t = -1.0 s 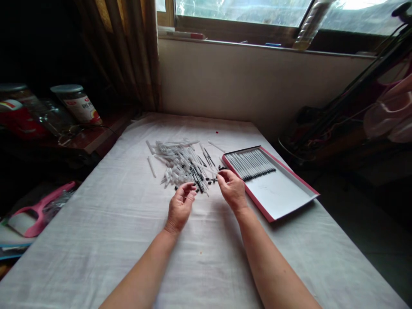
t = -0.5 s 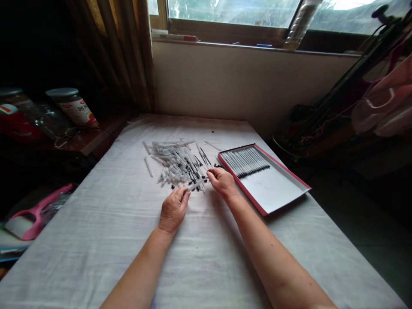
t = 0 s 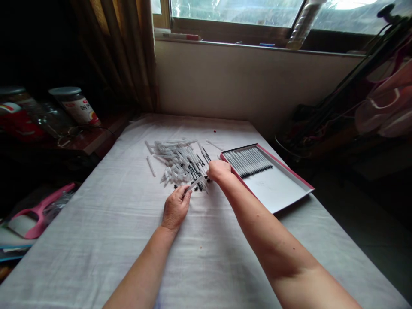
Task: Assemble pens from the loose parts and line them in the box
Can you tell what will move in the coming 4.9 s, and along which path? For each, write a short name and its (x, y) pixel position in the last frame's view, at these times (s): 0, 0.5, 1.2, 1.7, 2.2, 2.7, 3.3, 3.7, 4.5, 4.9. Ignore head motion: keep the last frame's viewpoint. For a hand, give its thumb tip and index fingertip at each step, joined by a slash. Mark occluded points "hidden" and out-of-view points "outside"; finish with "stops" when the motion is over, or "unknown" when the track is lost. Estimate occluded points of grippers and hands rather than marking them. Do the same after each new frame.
translucent pen barrel: (193, 185) (194, 184) (195, 186) (192, 186) (192, 183) (201, 192) (204, 193) (205, 193) (208, 190) (207, 190)
thin black ink refill: hidden (231, 175) (224, 178) (202, 182) hidden hidden hidden hidden hidden hidden
small black end cap: hidden hidden hidden hidden (204, 180) (213, 189) (215, 191) (216, 193) (225, 189) (223, 187)
left hand: (189, 191)/(191, 186) (187, 191)/(191, 185) (188, 192)/(192, 186) (187, 190)/(187, 185) (186, 190)/(189, 184) (193, 195)/(197, 190) (195, 197)/(200, 192) (196, 198)/(201, 192) (193, 194)/(193, 194) (192, 193)/(192, 193)
right hand: (209, 172)/(209, 169) (246, 171)/(244, 173) (241, 174)/(238, 176) (204, 192)/(200, 177) (204, 184)/(200, 182) (214, 190)/(211, 186) (215, 191)/(213, 195) (216, 191)/(214, 191) (225, 186)/(224, 191) (225, 187)/(223, 189)

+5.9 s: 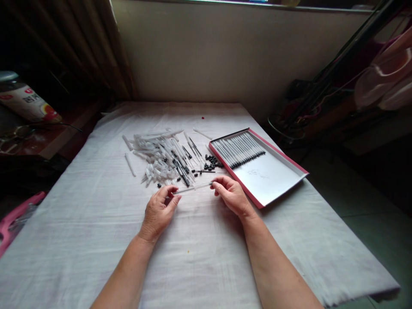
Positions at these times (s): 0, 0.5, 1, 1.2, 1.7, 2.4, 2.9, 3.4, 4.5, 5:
translucent pen barrel: (194, 188) (194, 190) (191, 197) (203, 192) (205, 190) (201, 194) (196, 200) (193, 199) (230, 154) hidden
translucent pen tip: hidden hidden hidden hidden (169, 184) (173, 189) (183, 196) (182, 196) hidden hidden
left hand: (178, 195)/(178, 191) (178, 196)/(179, 192) (181, 197)/(181, 194) (174, 189)/(172, 186) (174, 185)/(173, 183) (174, 186)/(171, 188) (188, 194)/(184, 195) (188, 192)/(184, 195) (178, 189)/(179, 186) (171, 185)/(173, 183)
right hand: (212, 184)/(211, 185) (211, 185)/(211, 187) (202, 201)/(198, 198) (211, 199)/(206, 196) (213, 197)/(207, 192) (211, 200)/(203, 197) (205, 204)/(200, 204) (200, 203)/(193, 203) (234, 149)/(233, 153) (202, 156)/(203, 156)

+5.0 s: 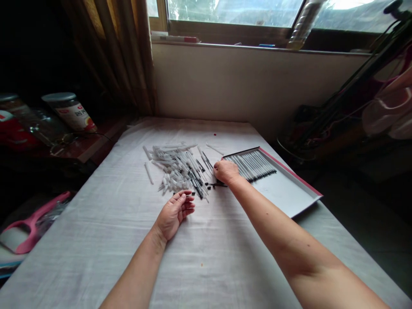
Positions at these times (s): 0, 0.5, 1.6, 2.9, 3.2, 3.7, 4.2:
translucent pen barrel: hidden hidden (202, 172) (216, 199) (214, 199) (214, 198) (210, 201)
thin black ink refill: hidden hidden (183, 191) (187, 200) (188, 202) (197, 203) (200, 204)
left hand: (189, 195)/(189, 193) (189, 195)/(190, 194) (183, 198)/(184, 194) (194, 201)/(190, 198) (195, 203)/(193, 199) (189, 199)/(192, 189) (188, 201)/(188, 188)
right hand: (215, 170)/(216, 170) (215, 171)/(216, 170) (198, 176)/(197, 173) (212, 197)/(214, 196) (208, 199)/(210, 198) (210, 198)/(212, 198) (207, 202)/(207, 200)

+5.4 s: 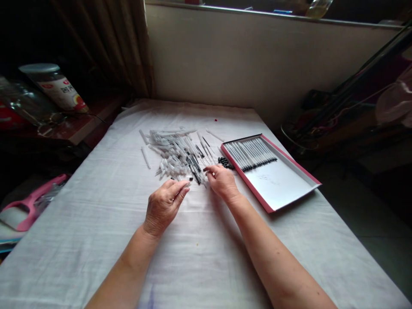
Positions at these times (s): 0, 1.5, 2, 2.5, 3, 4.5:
translucent pen barrel: (182, 189) (196, 195) (196, 195) (198, 197) (200, 197) (203, 191)
small black end cap: (206, 173) (205, 193) (205, 193) (205, 196) (206, 196) (219, 188)
left hand: (187, 189)/(188, 182) (197, 199)/(200, 192) (197, 199)/(200, 192) (199, 201)/(203, 195) (199, 201)/(202, 195) (192, 195)/(193, 194)
right hand: (207, 173)/(203, 171) (207, 195)/(203, 192) (207, 195)/(203, 191) (207, 194)/(206, 201) (208, 196)/(206, 200) (220, 187)/(218, 187)

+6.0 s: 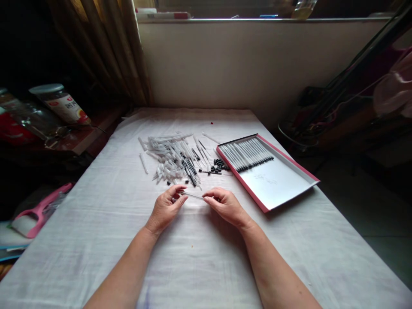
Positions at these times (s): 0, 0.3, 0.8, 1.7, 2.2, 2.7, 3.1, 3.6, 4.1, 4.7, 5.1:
translucent pen barrel: (195, 197) (201, 189) (210, 184) (206, 185) (204, 196) (199, 195) (240, 144) (240, 158) (236, 155) hidden hidden
left hand: (186, 195)/(185, 190) (178, 184)/(173, 185) (176, 182)/(175, 180) (185, 192)/(187, 187) (188, 196)/(190, 194) (187, 195)/(189, 195) (181, 185)/(179, 176) (186, 190)/(186, 183) (180, 184)/(182, 182) (141, 152)/(138, 148) (157, 134)/(155, 132)
right hand: (205, 198)/(202, 198) (210, 189)/(208, 192) (221, 185)/(221, 181) (222, 179)/(221, 178) (215, 198)/(214, 198) (209, 195)/(205, 200) (247, 153)/(243, 154) (248, 157)/(245, 156) (239, 146)/(237, 146) (203, 138)/(209, 136) (181, 139)/(188, 139)

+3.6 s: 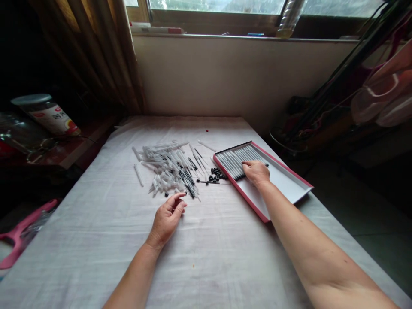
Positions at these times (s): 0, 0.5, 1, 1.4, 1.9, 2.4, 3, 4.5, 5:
pile of loose pen parts: (168, 169) (168, 169) (168, 169) (170, 172) (170, 178) (161, 185) (167, 183) (169, 194) (169, 194)
left hand: (185, 203)/(185, 195) (179, 197)/(180, 194) (137, 164)/(133, 159) (153, 143)/(150, 141) (166, 159)/(163, 156) (152, 174)/(153, 168) (150, 154)/(150, 153) (102, 204)/(96, 197) (132, 194)/(139, 185)
right hand: (245, 165)/(242, 164) (236, 155)/(234, 154) (200, 146)/(206, 144) (177, 148)/(185, 148) (171, 164)/(171, 158) (177, 184)/(172, 175) (174, 153)/(179, 152) (210, 208)/(207, 204) (212, 208)/(208, 204)

